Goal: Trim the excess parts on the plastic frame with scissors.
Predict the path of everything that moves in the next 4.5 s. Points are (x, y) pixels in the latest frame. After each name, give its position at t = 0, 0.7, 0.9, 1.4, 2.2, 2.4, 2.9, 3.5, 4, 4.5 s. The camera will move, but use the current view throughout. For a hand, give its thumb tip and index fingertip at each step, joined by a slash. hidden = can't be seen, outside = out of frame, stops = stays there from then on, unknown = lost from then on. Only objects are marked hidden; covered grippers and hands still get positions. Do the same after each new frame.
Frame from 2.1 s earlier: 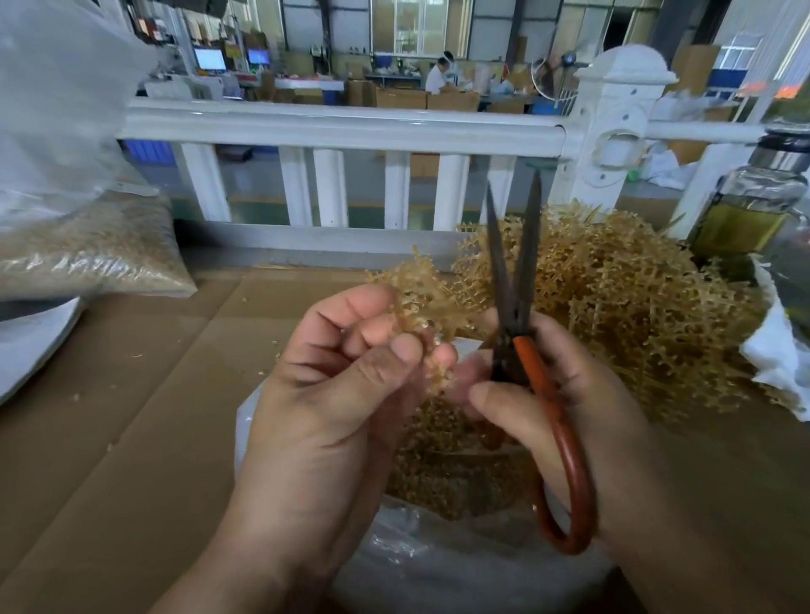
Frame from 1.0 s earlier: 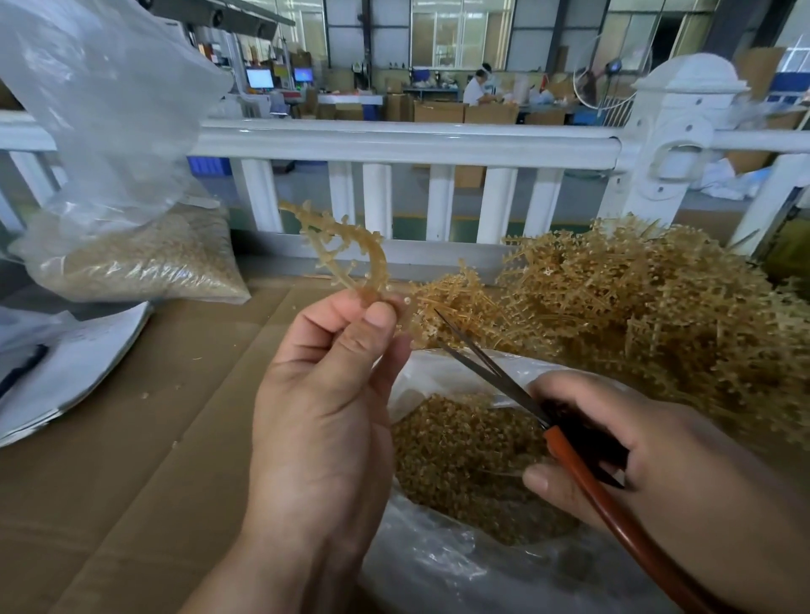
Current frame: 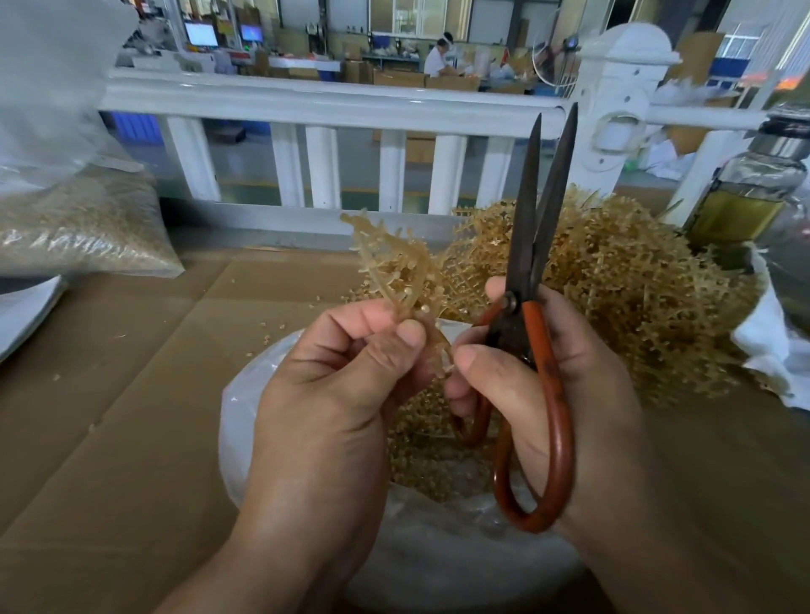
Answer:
red-handled scissors: (521, 317) (533, 313) (534, 315) (436, 391) (445, 382) (444, 380) (443, 382) (444, 379) (448, 380) (449, 384)
amber plastic frame: (408, 294) (411, 289) (406, 291) (262, 229) (278, 227) (279, 229) (280, 232) (282, 242) stops
left hand: (424, 345)/(404, 329) (421, 341)/(406, 330) (412, 340)/(396, 326) (286, 267)/(261, 267) (309, 269)/(278, 270) (302, 275)/(278, 270) (304, 272)/(278, 274) (305, 280)/(284, 279) stops
right hand: (453, 356)/(480, 292) (465, 358)/(481, 291) (467, 357)/(485, 291) (413, 490)/(409, 324) (413, 464)/(413, 322) (414, 455)/(422, 318) (413, 457)/(423, 321) (421, 459)/(433, 307) (424, 455)/(430, 315) (429, 461)/(433, 322)

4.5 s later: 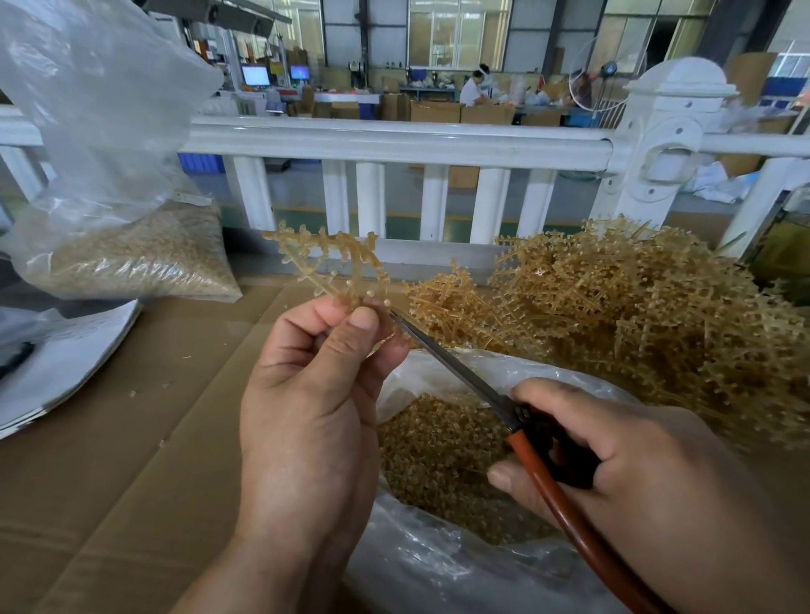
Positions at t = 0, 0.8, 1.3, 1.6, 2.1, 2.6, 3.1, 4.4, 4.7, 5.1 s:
red-handled scissors: (516, 428) (544, 409) (518, 426) (520, 425) (526, 421) (532, 418) (530, 418) (520, 413) (525, 415) (526, 417)
amber plastic frame: (357, 282) (368, 288) (385, 291) (389, 293) (406, 297) (424, 299) (435, 301) stops
left hand: (372, 316)/(359, 319) (379, 317)/(366, 321) (397, 325)/(382, 324) (402, 328)/(392, 321) (415, 338)/(405, 329) (429, 344)/(422, 333) (439, 354)/(436, 339) (438, 351)/(433, 338) (445, 354)/(437, 344) (441, 359)/(434, 346)
right hand: (502, 508)/(495, 363) (522, 499)/(497, 375) (490, 513)/(479, 397) (486, 498)/(480, 398) (500, 502)/(488, 387) (512, 495)/(497, 384) (508, 488)/(495, 374) (484, 464)/(481, 373) (493, 463)/(494, 382) (497, 469)/(495, 392)

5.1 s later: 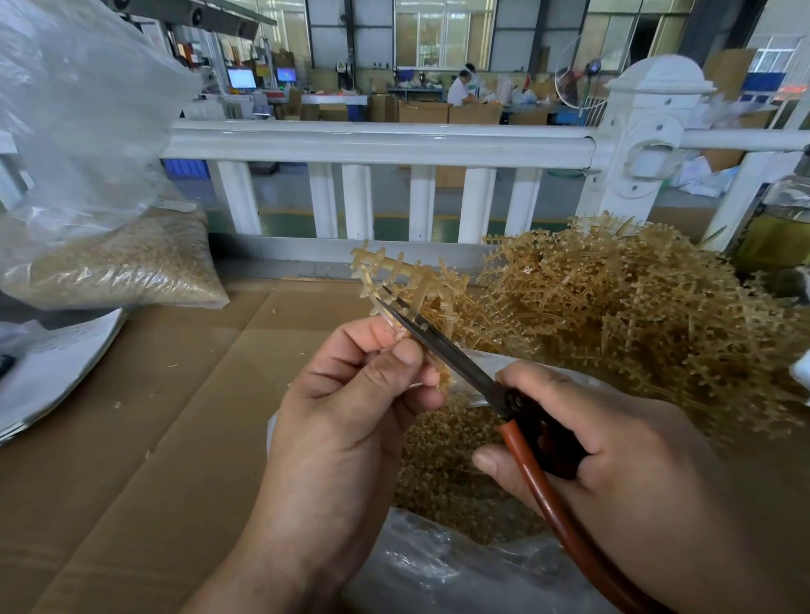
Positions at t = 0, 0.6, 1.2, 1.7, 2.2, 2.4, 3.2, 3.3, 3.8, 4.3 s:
amber plastic frame: (413, 308) (413, 305) (418, 308) (417, 307) (418, 307) (417, 306) (431, 312) (432, 312) (427, 310) (377, 301)
left hand: (423, 361)/(416, 348) (401, 341)/(412, 351) (406, 340)/(415, 356) (410, 339)/(413, 360) (415, 344)/(414, 365) (403, 345)/(413, 362) (426, 346)/(426, 365) (418, 348)/(424, 364) (417, 344)/(419, 358) (371, 331)/(382, 344)
right hand: (480, 469)/(479, 392) (476, 473)/(479, 387) (478, 479)/(473, 397) (491, 483)/(477, 405) (492, 470)/(484, 399) (486, 487)/(474, 384) (482, 476)/(478, 398) (486, 480)/(478, 403) (476, 490)/(469, 385) (482, 486)/(472, 397)

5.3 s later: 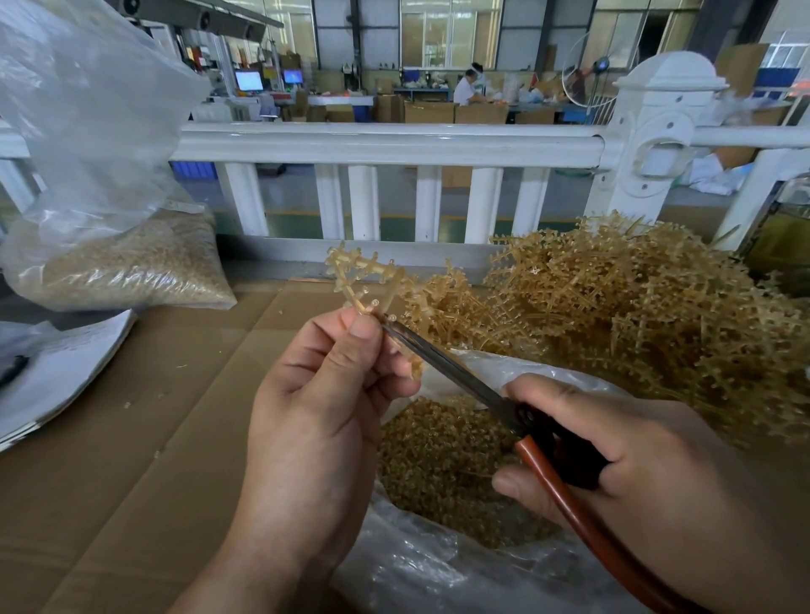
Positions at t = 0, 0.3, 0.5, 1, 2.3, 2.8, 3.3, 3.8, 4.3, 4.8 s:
red-handled scissors: (523, 430) (523, 434) (529, 434) (543, 435) (547, 435) (546, 431) (523, 437) (513, 435) stops
amber plastic frame: (385, 305) (385, 307) (388, 307) (403, 315) (406, 317) (402, 317) (394, 312) (389, 310) (404, 311) (391, 307)
left hand: (372, 325)/(390, 344) (373, 327)/(387, 348) (370, 325)/(388, 345) (394, 337)/(399, 353) (391, 336)/(401, 354) (384, 337)/(394, 351) (373, 343)/(382, 348) (370, 331)/(372, 336) (388, 335)/(396, 336) (379, 328)/(381, 340)
right hand: (496, 497)/(489, 396) (498, 507)/(483, 405) (502, 508)/(484, 406) (516, 508)/(502, 415) (526, 501)/(509, 413) (527, 502)/(509, 407) (505, 510)/(488, 411) (482, 491)/(474, 412) (480, 493)/(483, 402) (475, 492)/(479, 389)

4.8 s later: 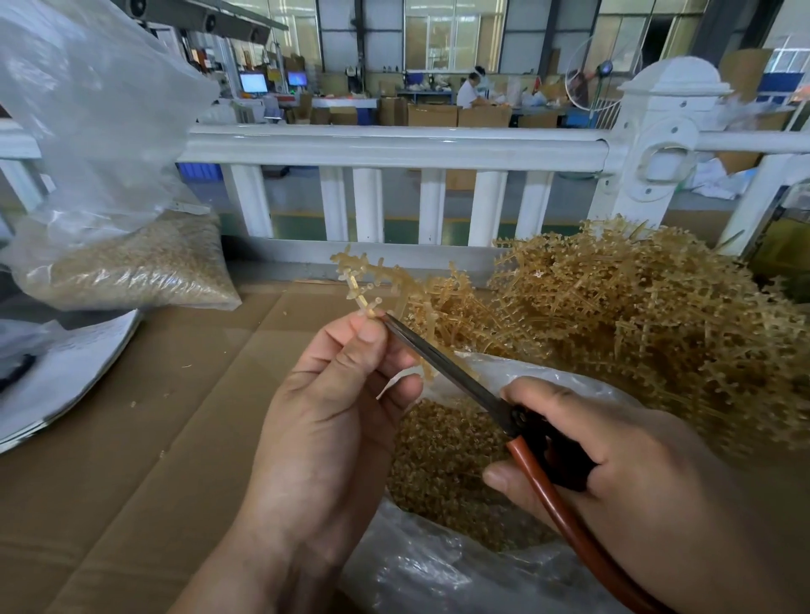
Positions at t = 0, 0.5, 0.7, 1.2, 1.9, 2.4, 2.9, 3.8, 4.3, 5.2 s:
amber plastic frame: (395, 310) (382, 306) (390, 311) (398, 325) stops
left hand: (383, 331)/(385, 343) (375, 327)/(374, 321) (377, 332)/(373, 334) (397, 332)/(396, 333) (382, 334)/(386, 331) (382, 333)/(385, 337) (381, 335)/(388, 337) (389, 329)/(384, 329) (379, 330)/(381, 340) (377, 332)/(384, 345)
right hand: (476, 494)/(480, 392) (486, 516)/(468, 391) (479, 503)/(474, 402) (471, 476)/(480, 399) (475, 462)/(478, 394) (463, 491)/(469, 391) (473, 461)/(487, 390) (477, 467)/(487, 401) (472, 474)/(474, 397) (466, 489)/(474, 388)

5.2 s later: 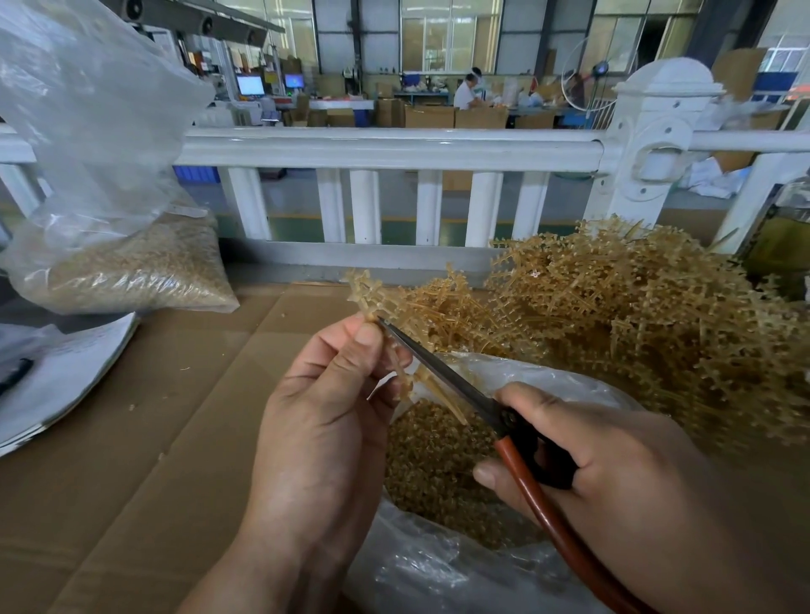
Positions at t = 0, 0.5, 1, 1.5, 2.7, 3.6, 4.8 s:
amber plastic frame: (395, 329) (385, 328) (399, 338) (404, 335) (411, 349) stops
left hand: (377, 332)/(385, 345) (369, 331)/(379, 335) (366, 330)/(373, 348) (385, 337)/(393, 348) (394, 337)/(403, 343) (383, 340)/(396, 352) (382, 339)/(395, 357)
right hand: (467, 488)/(475, 387) (483, 494)/(475, 383) (477, 504)/(465, 401) (498, 493)/(483, 383) (492, 447)/(475, 395) (486, 477)/(483, 398) (481, 461)/(485, 399)

